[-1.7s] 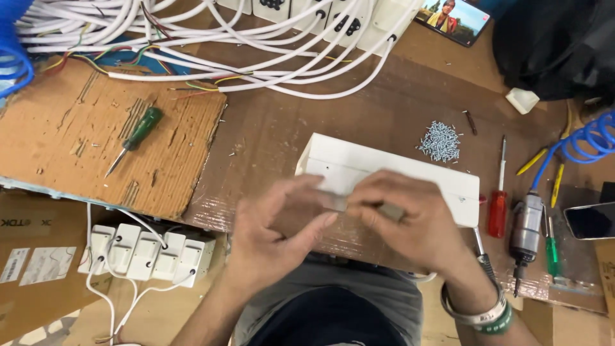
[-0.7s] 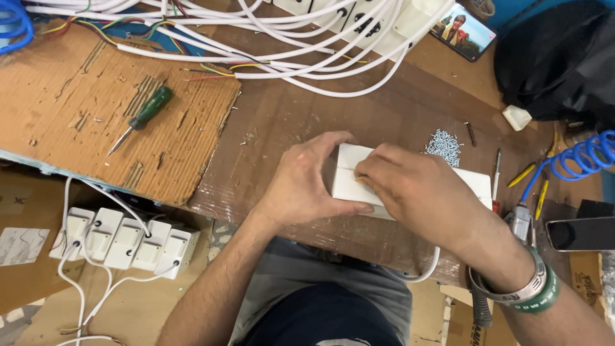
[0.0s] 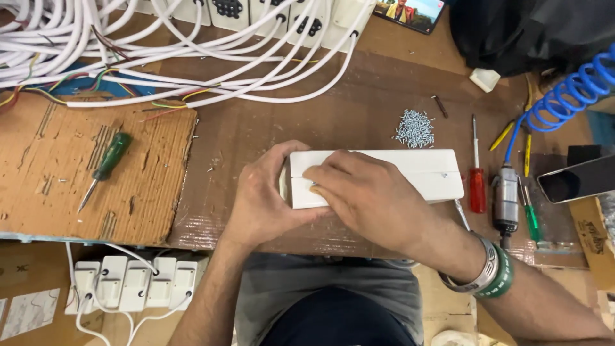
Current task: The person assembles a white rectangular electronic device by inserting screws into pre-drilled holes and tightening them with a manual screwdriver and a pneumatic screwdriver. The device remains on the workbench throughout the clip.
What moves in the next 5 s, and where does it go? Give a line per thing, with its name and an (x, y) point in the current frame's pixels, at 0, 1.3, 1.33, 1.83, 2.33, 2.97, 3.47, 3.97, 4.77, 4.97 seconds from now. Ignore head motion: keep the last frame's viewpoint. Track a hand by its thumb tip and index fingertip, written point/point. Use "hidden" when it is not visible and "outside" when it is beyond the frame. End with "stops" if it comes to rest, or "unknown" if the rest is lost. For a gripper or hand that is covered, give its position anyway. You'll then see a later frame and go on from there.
white rectangular device box: (376, 178) (384, 181) (384, 182) (383, 186) (377, 185) (373, 189) (372, 186) (370, 184) (383, 186) (380, 190)
red-handled screwdriver: (477, 176) (477, 176) (477, 176) (477, 176) (477, 176) (480, 166) (492, 127) (400, 77) (294, 103) (350, 98)
left hand: (325, 209)/(305, 150) (322, 216)/(308, 153) (322, 215)/(309, 153) (332, 219)/(307, 155) (324, 221)/(300, 152) (325, 220)/(293, 153) (312, 197)/(311, 182) (309, 198)/(311, 180) (304, 185)/(299, 183) (312, 181)/(312, 171)
right hand: (327, 195)/(308, 177) (322, 189)/(321, 186) (322, 191)/(321, 185) (407, 223)/(415, 203) (484, 223)/(497, 213) unknown

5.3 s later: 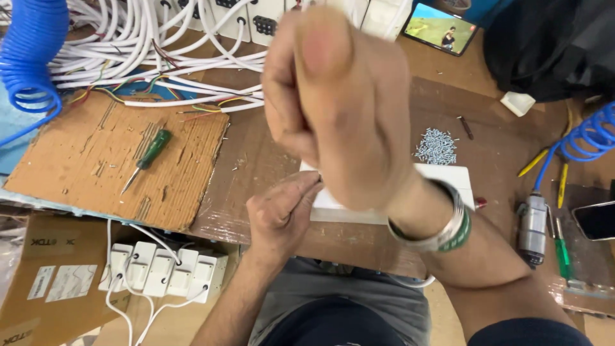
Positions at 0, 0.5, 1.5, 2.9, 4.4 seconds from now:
red-handled screwdriver: (338, 98) (344, 96) hidden hidden (354, 144)
left hand: (313, 191)/(317, 176) (317, 183)/(316, 187) (312, 198)/(307, 184) (313, 189)/(314, 181) (313, 206)/(304, 217)
right hand: (317, 55)/(279, 112) (307, 39)/(332, 131) (322, 151)/(305, 183) (342, 57)/(292, 93) unknown

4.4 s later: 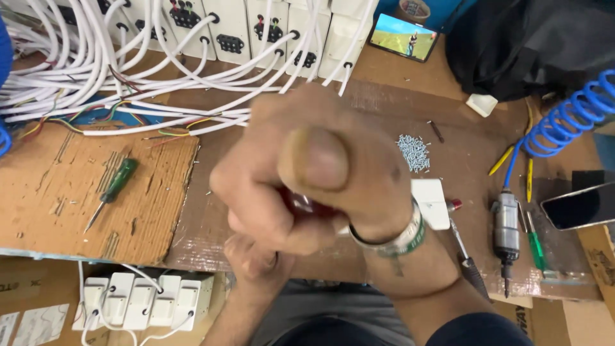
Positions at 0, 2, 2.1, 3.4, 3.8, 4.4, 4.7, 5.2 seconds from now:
white rectangular device box: (363, 208) (376, 204) (374, 209) (371, 213) (391, 207) (366, 210) (377, 209) (365, 208)
red-handled screwdriver: (306, 202) (271, 146) (296, 151) (324, 174) (314, 216) hidden hidden hidden
left hand: (291, 229)/(283, 242) (290, 215)/(291, 225) (295, 220)/(287, 241) (298, 211)/(299, 203) (300, 223)/(297, 207) (293, 211)/(299, 206) (293, 221)/(289, 237) (293, 210)/(296, 206)

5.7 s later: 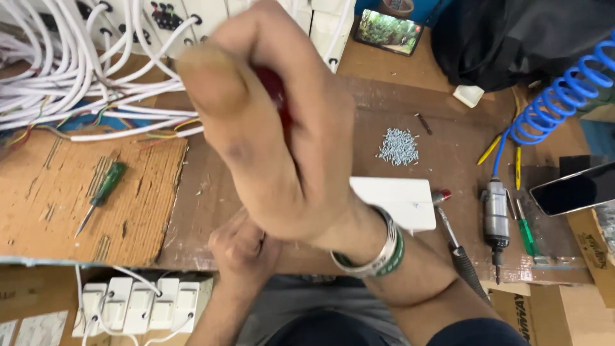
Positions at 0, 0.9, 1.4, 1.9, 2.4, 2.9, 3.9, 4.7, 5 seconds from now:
white rectangular device box: (354, 204) (344, 215) (343, 213) (360, 211) (357, 214) (347, 211) (344, 213) (343, 215) (343, 218)
red-handled screwdriver: (276, 106) (257, 166) (594, 203) (488, 219) (472, 218) (472, 218) hidden hidden hidden
silver pneumatic screwdriver: (496, 216) (496, 216) (496, 216) (496, 216) (510, 214) (613, 171) (482, 140) (452, 129) (446, 139)
small silver screw: hidden (277, 203) (285, 206) (293, 208) stops
left hand: (274, 220)/(270, 224) (268, 216)/(273, 197) (264, 218)/(280, 203) (389, 223)/(384, 189) (392, 218)/(381, 187) (411, 212)/(411, 206) (403, 215)/(404, 205) (413, 214)/(406, 213) (410, 222)/(402, 210)
right hand: (209, 98)/(206, 84) (271, 98)/(234, 99) outside (483, 228)/(498, 225) (510, 217)/(506, 218) (565, 168)/(558, 145) (461, 194)/(433, 173) (423, 174)/(415, 140) (418, 182)/(406, 151)

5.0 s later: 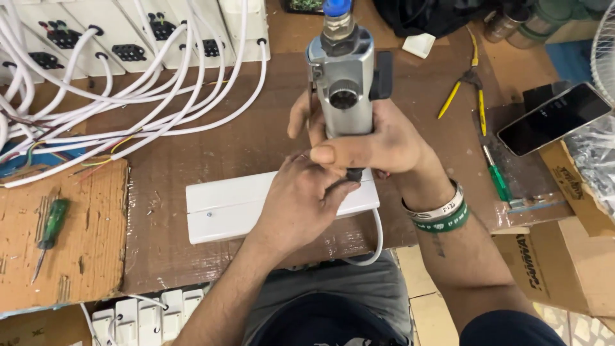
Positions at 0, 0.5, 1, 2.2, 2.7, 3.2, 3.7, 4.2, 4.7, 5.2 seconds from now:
white rectangular device box: (282, 204) (275, 204) (275, 203) (277, 203) (276, 203) (276, 204) (272, 203) (270, 203) (247, 208) (250, 205)
silver pneumatic screwdriver: (346, 98) (356, 110) (360, 114) (367, 125) (362, 106) (361, 108) (376, 135) (334, 117) (142, 133) (111, 138)
left hand: (352, 193)/(344, 181) (349, 209)/(336, 172) (346, 206)/(335, 175) (349, 209)/(336, 177) (347, 209)/(336, 177) (348, 208)/(335, 176) (346, 205)/(332, 181) (277, 223)/(233, 177) (211, 229)/(191, 205) (212, 226)/(191, 204)
right hand: (323, 155)/(304, 122) (319, 168)/(310, 138) (324, 171)/(311, 145) (334, 180)/(321, 156) (330, 165)/(317, 141) (330, 170)/(315, 146) (330, 191)/(326, 159) (304, 134)/(287, 110) (110, 175)/(102, 147) (101, 199)/(91, 166)

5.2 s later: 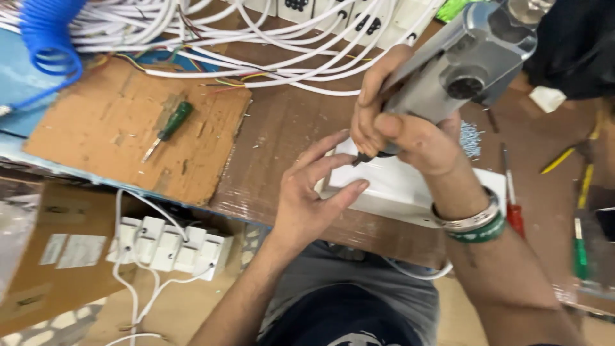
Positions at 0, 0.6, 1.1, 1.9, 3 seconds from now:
white rectangular device box: (415, 186) (418, 186) (418, 183) (422, 185) (428, 187)
silver pneumatic screwdriver: (449, 79) (408, 100) (407, 91) (390, 99) (378, 112)
left hand: (364, 190)/(356, 162) (364, 192)/(360, 160) (367, 190)/(364, 158) (367, 185)/(361, 160) (345, 187)/(340, 193)
right hand: (380, 125)/(371, 94) (351, 157)/(346, 135) (348, 152)/(354, 127) (337, 152)/(335, 113) (336, 163)/(338, 134)

